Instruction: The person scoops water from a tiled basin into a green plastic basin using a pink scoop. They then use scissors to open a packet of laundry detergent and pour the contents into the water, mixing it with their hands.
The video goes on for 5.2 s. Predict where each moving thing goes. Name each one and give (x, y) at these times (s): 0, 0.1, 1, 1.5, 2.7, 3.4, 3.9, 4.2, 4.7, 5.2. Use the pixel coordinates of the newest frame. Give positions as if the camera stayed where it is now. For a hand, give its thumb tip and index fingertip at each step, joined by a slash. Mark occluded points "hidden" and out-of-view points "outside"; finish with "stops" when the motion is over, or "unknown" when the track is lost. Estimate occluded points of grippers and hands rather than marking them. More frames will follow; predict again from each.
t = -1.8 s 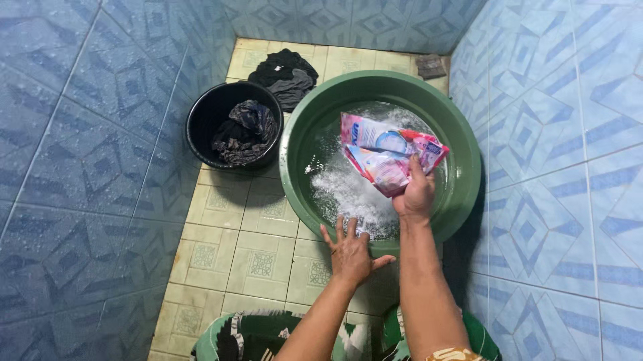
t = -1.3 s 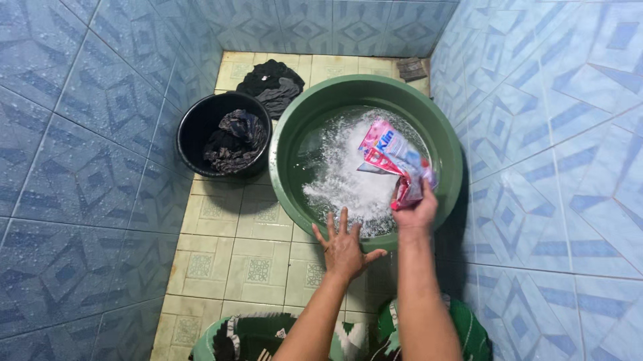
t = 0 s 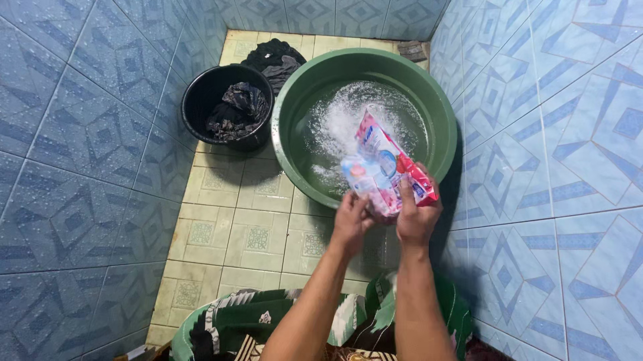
pink detergent packet: (387, 168) (389, 176) (403, 163) (383, 184) (481, 313) (527, 350) (496, 334) (489, 336) stops
left hand: (366, 196)/(367, 189) (369, 208)/(379, 201) (383, 212)/(391, 186) (380, 226)/(374, 207) (416, 315)/(424, 307) (472, 335)/(482, 321) (451, 334)/(460, 313) (449, 314)/(450, 301) (403, 256)/(398, 233) (312, 226)/(295, 203)
right hand: (404, 179)/(416, 164) (402, 184)/(414, 170) (404, 190)/(390, 186) (397, 207)/(369, 194) (436, 305)/(445, 297) (471, 337)/(472, 330) (465, 324)/(461, 318) (456, 324)/(446, 315) (412, 251)/(441, 246) (310, 225)/(351, 201)

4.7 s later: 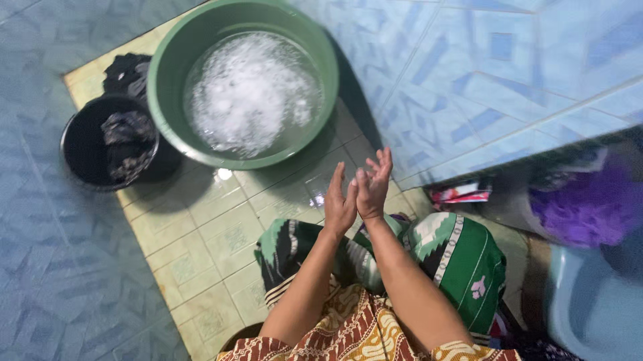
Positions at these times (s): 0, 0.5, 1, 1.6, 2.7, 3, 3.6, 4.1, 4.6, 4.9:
round brown wooden stool: (243, 339) (243, 339) (243, 339) (243, 339) outside outside (168, 292) (153, 296) (131, 327) outside
green plastic basin: (243, 82) (243, 82) (243, 82) (243, 82) (243, 82) (243, 82) (243, 82) (243, 82) (243, 82) (219, 88)
left hand: (355, 182)/(341, 163) (254, 209)/(227, 198) (195, 266)/(156, 278) (168, 327)/(123, 351) outside outside (247, 303)/(212, 281) (251, 289)/(215, 273) (237, 279)/(214, 279) (186, 244)/(149, 235)
right hand: (359, 172)/(387, 150) (242, 212)/(273, 164) (171, 286)/(169, 224) (151, 349)/(136, 313) outside (182, 338)/(176, 331) (213, 220)/(224, 205) (217, 223)/(221, 202) (204, 254)/(193, 222) (157, 241)/(145, 227)

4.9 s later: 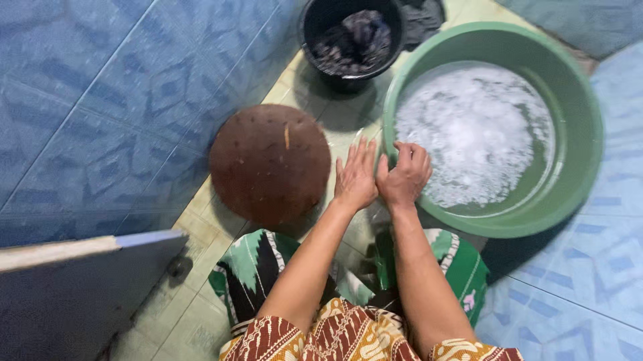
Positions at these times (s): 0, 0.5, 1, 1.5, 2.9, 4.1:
green plastic basin: (492, 130) (484, 139) (471, 143) (457, 142) (438, 141) (438, 141)
left hand: (375, 176)/(371, 142) (387, 175)/(390, 158) (380, 186)/(387, 161) (370, 191)/(370, 172) (403, 122)/(425, 82) (431, 99)/(454, 79)
right hand: (385, 160)/(397, 147) (391, 170)/(395, 159) (379, 185)/(381, 180) (366, 200)/(372, 197) (424, 164)/(472, 160) (435, 113)/(459, 103)

